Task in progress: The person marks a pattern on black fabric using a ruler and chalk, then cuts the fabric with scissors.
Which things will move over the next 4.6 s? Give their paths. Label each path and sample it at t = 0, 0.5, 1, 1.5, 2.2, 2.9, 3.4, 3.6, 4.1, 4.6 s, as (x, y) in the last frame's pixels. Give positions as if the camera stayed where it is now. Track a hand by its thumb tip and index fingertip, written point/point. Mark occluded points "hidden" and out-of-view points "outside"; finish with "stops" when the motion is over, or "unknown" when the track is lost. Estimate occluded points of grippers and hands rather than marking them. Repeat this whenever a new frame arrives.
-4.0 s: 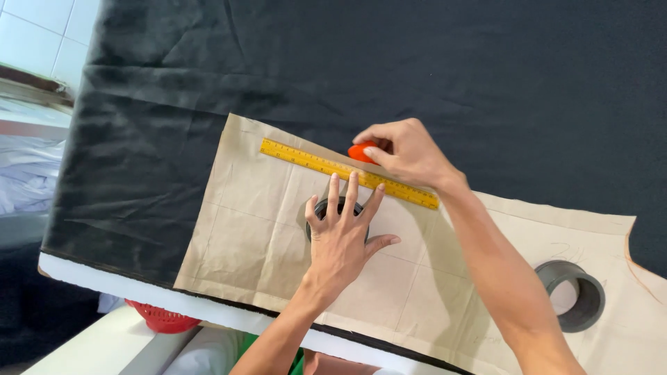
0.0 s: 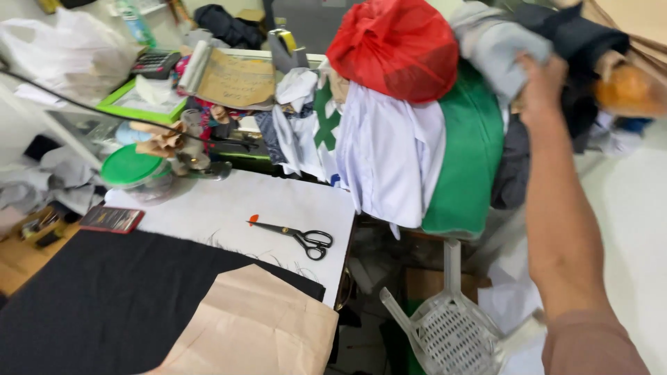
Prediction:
right hand: (515, 54)/(522, 43) (395, 124)/(384, 114) outside outside outside outside outside outside outside outside

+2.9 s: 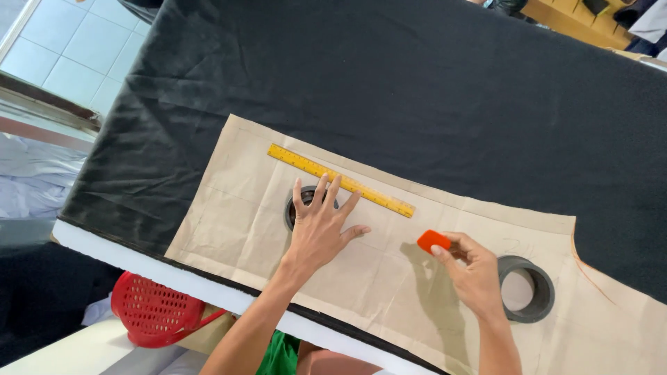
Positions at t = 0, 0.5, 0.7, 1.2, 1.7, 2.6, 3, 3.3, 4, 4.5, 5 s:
yellow ruler: (341, 180) (332, 176) (332, 175) (332, 176) (333, 176) (314, 171) (306, 166) (307, 166) (306, 166) (301, 165) (283, 158)
orange tailor's chalk: (434, 243) (413, 169) (392, 155) (366, 154) (360, 156) (327, 136) (320, 139) (320, 141) (318, 143) (280, 123) (286, 126)
left hand: (369, 228)/(361, 190) (362, 219)/(349, 186) (362, 218)/(349, 186) (363, 215)/(350, 182) (363, 213)/(351, 180) (347, 213)/(327, 175) (336, 206)/(319, 170) (334, 203)/(320, 167) (332, 201)/(319, 169) (327, 201)/(315, 170) (300, 192)/(291, 161)
right hand: (434, 248)/(434, 239) (414, 172)/(415, 164) (394, 158)/(393, 147) (373, 155)/(364, 144) (362, 155)/(351, 148) (332, 136)/(323, 125) (325, 139)/(314, 131) (323, 141)/(311, 135) (322, 140)/(309, 133) (284, 122)/(277, 112) (291, 126)/(283, 116)

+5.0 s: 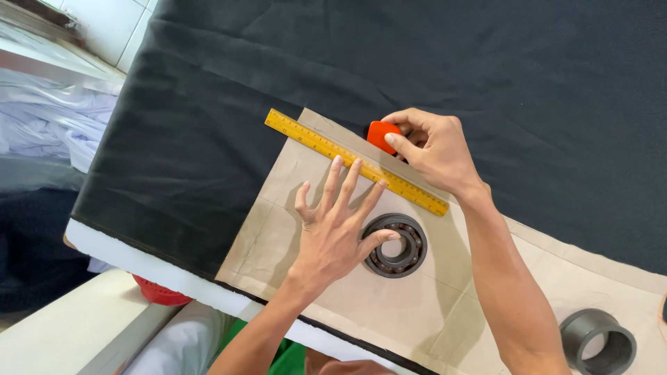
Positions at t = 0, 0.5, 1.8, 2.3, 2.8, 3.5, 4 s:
yellow ruler: (356, 162) (356, 160) (335, 151) (337, 151) (335, 151) (331, 157) (329, 162)
orange tailor's chalk: (384, 136) (392, 145) (364, 119) (356, 127) (339, 121) (437, 127) (389, 187)
left hand: (398, 236)/(382, 185) (396, 231)/(384, 180) (375, 223)/(364, 174) (373, 222)/(364, 174) (371, 224)/(362, 174) (367, 232)/(356, 184) (387, 322)/(389, 299)
right hand: (390, 137)/(381, 121) (394, 148)/(383, 136) (369, 118)/(362, 102) (358, 130)/(350, 117) (343, 122)/(331, 114) (443, 126)/(438, 110) (359, 195)/(380, 179)

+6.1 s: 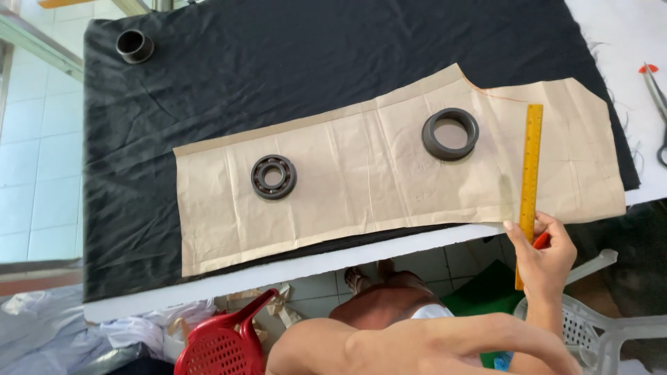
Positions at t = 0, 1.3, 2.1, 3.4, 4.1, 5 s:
yellow ruler: (528, 196) (402, 159) (421, 167) stops
orange tailor's chalk: (542, 241) (444, 178) (461, 176) stops
left hand: outside/(565, 373) (397, 300)/(395, 295) (376, 334)/(373, 337) (384, 329)/(385, 325) (380, 301)/(378, 302) (474, 237)/(477, 227)
right hand: (509, 222)/(528, 216) (423, 186)/(428, 164) (475, 179)/(472, 160) (470, 288)/(477, 286) (473, 312)/(474, 318) (510, 323)/(501, 319)

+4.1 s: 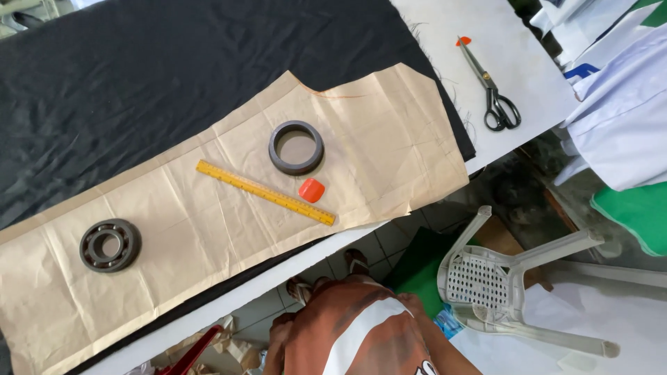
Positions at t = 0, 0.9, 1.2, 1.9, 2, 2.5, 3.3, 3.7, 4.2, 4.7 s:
wide dark metal ring: (296, 148) (296, 148) (296, 148) (301, 144) (300, 147) (301, 142) (335, 25) stops
left hand: (294, 321)/(297, 320) (301, 268)/(306, 256) (255, 211)/(252, 200) (286, 175)/(280, 167) (284, 177)/(279, 170) (285, 179)/(278, 170) (285, 180)/(278, 172) (286, 180)/(279, 173) (154, 224)/(109, 222) (130, 240)/(90, 215)
right hand: (392, 296)/(394, 302) (417, 301)/(410, 300) (409, 298)/(409, 300) (298, 175)/(298, 114) (293, 173)/(291, 114) (295, 163)/(294, 108) (319, 41)/outside (327, 59)/(336, 24) (294, 214)/(307, 200) (292, 217)/(305, 199)

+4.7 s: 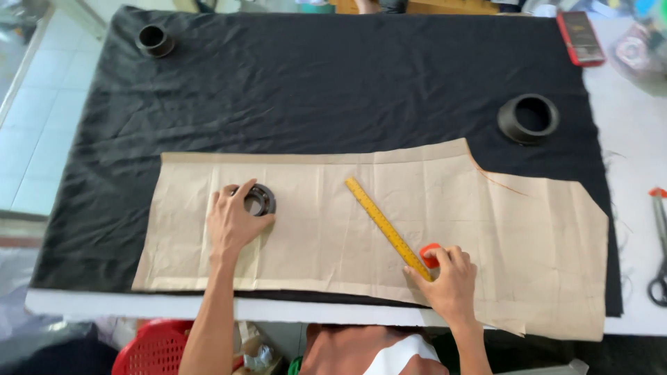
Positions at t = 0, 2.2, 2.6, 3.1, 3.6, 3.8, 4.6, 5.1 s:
yellow ruler: (391, 231) (430, 207) (496, 204) outside outside (651, 269) outside outside
orange tailor's chalk: (430, 254) (433, 258) (471, 265) (624, 331) (627, 336) (605, 322) (651, 304) (663, 369)
brown paper pattern: (375, 229) hidden (456, 234) (476, 237) (492, 243) (495, 241) (572, 212) (574, 252)
metal ball bearing: (255, 202) (284, 107) stops
right hand: (406, 273)/(425, 262) (424, 260)/(452, 262) (478, 260)/(469, 272) (635, 327)/(633, 356) (637, 331)/(640, 358) (615, 322)/(621, 336) (650, 309)/(646, 318) outside/(666, 367)

